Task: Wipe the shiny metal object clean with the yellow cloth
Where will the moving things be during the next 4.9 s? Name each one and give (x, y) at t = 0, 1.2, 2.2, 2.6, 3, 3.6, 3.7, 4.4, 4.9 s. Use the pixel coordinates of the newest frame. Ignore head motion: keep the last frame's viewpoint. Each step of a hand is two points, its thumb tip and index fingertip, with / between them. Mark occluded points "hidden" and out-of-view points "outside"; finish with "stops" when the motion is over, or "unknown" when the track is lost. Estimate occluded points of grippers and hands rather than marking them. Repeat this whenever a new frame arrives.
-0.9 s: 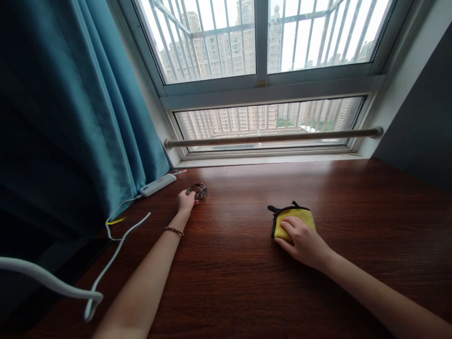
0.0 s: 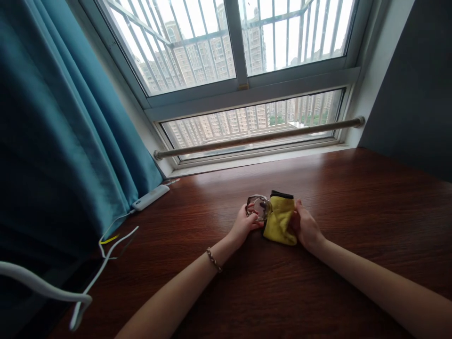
shiny round faceted ashtray: (258, 209) (264, 214) (269, 219) (266, 220) (267, 219) (269, 219) (266, 219) stops
yellow cloth with black trim: (280, 219) (281, 229) (284, 236) (282, 235) (281, 235) (284, 235) (284, 236) (282, 241) (283, 241)
left hand: (256, 207)/(258, 205) (272, 227)/(264, 206) (276, 238)/(273, 207) (277, 241)/(270, 204) (274, 241)/(272, 206) (277, 242)/(267, 201) (277, 240)/(267, 202) (271, 230)/(276, 214) (278, 246)/(270, 202)
right hand: (295, 199)/(280, 207) (275, 216)/(273, 215) (277, 216)/(279, 218) (276, 218)/(278, 218) (276, 220)/(276, 218) (278, 212)/(281, 219) (279, 212)/(280, 219) (276, 217)/(276, 223) (278, 217)/(279, 220)

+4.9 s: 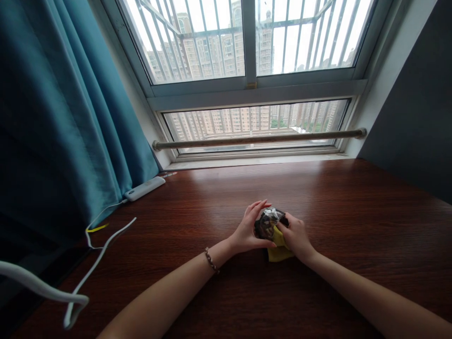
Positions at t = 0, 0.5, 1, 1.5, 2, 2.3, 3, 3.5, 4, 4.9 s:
left hand: (274, 249)/(269, 203) (274, 249)/(268, 207) (272, 244)/(271, 212) (267, 230)/(274, 216) (274, 247)/(267, 205) (271, 240)/(269, 209) (274, 250)/(269, 205) (269, 242)/(275, 220) (274, 249)/(266, 203) (274, 251)/(264, 203)
right hand: (275, 219)/(276, 223) (274, 220)/(275, 224) (271, 221)/(272, 225) (270, 225)/(271, 225) (274, 216)/(275, 227) (271, 221)/(272, 225) (273, 217)/(274, 226) (270, 228)/(271, 225) (272, 217)/(272, 223) (271, 218)/(273, 226)

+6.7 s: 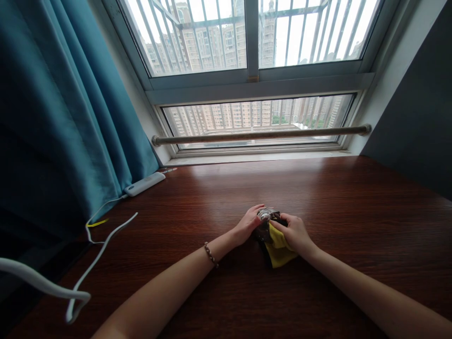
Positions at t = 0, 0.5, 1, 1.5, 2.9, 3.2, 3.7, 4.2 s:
shiny round faceted ashtray: (266, 221) (266, 219) (267, 220) (268, 221) (268, 219) (268, 219) (264, 223) (253, 207)
yellow cloth with black trim: (278, 245) (281, 243) (279, 243) (282, 244) (281, 244) (282, 245) (280, 243) (280, 233)
left hand: (261, 219)/(275, 211) (274, 242)/(269, 204) (268, 228)/(275, 214) (274, 241)/(271, 206) (273, 239)/(269, 204) (274, 245)/(268, 204) (268, 233)/(271, 213) (241, 200)/(259, 202)
right hand: (271, 220)/(272, 224) (271, 217)/(275, 224) (272, 218)/(275, 225) (271, 218)/(274, 223) (272, 216)/(274, 225) (271, 216)/(273, 225) (273, 218)/(275, 227) (293, 204)/(292, 207)

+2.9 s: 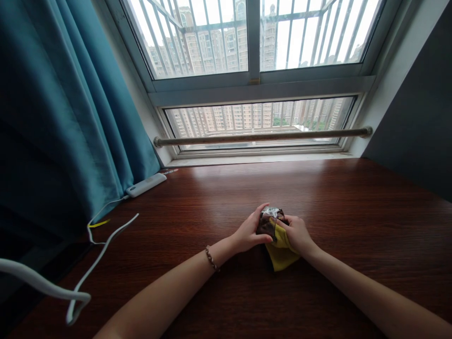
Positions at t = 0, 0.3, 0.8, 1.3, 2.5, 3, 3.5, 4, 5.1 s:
shiny round faceted ashtray: (269, 221) (269, 221) (265, 225) (255, 209) (263, 232) (262, 230) (262, 230) (261, 227) (264, 227)
yellow cloth with black trim: (282, 247) (283, 247) (281, 245) (281, 235) (281, 233) (279, 226) (278, 227) (277, 219) (275, 241)
left hand: (274, 241)/(270, 206) (275, 247)/(270, 206) (269, 235)/(272, 215) (242, 202)/(260, 204) (261, 211)/(280, 227) (259, 211)/(279, 222) (261, 213)/(279, 223) (257, 209)/(273, 215) (257, 217)/(266, 216)
right hand: (273, 218)/(275, 227) (273, 218)/(274, 228) (274, 220)/(276, 229) (295, 206)/(294, 209) (280, 229)/(270, 236) (272, 242)/(262, 228) (275, 242)/(270, 246) (262, 245)/(263, 227) (282, 219)/(279, 219)

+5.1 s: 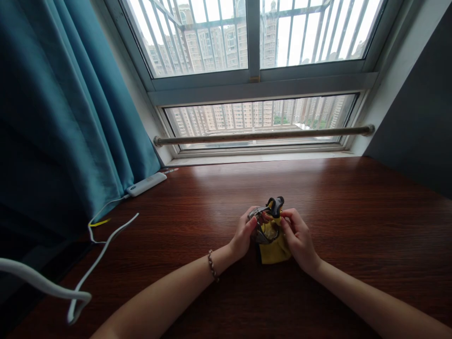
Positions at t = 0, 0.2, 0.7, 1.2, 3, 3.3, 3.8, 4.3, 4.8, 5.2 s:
shiny round faceted ashtray: (263, 226) (263, 228) (264, 229) hidden (257, 220) (255, 219) (251, 215) (252, 210) (254, 206) (266, 214)
right hand: (282, 219)/(279, 219) (282, 220)/(276, 218) (280, 227)/(270, 216) (276, 240)/(263, 233) (280, 225)/(267, 215) (280, 226)/(268, 218) (276, 233)/(266, 222) (273, 241)/(259, 225) (269, 236)/(267, 215) (273, 226)/(280, 205)

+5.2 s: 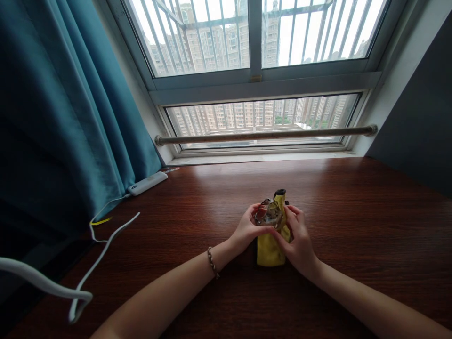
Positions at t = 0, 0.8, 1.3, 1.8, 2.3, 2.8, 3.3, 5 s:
shiny round faceted ashtray: (267, 215) (259, 208) (258, 210) (257, 213) (258, 213) hidden hidden hidden
left hand: (273, 230)/(264, 207) (252, 206)/(266, 210) unknown
right hand: (274, 227)/(281, 206) (276, 236)/(269, 230) (276, 233)/(269, 216) (279, 225)/(272, 213) (275, 234)/(265, 220) (278, 226)/(272, 209) (277, 236)/(266, 223) (269, 250)/(263, 225)

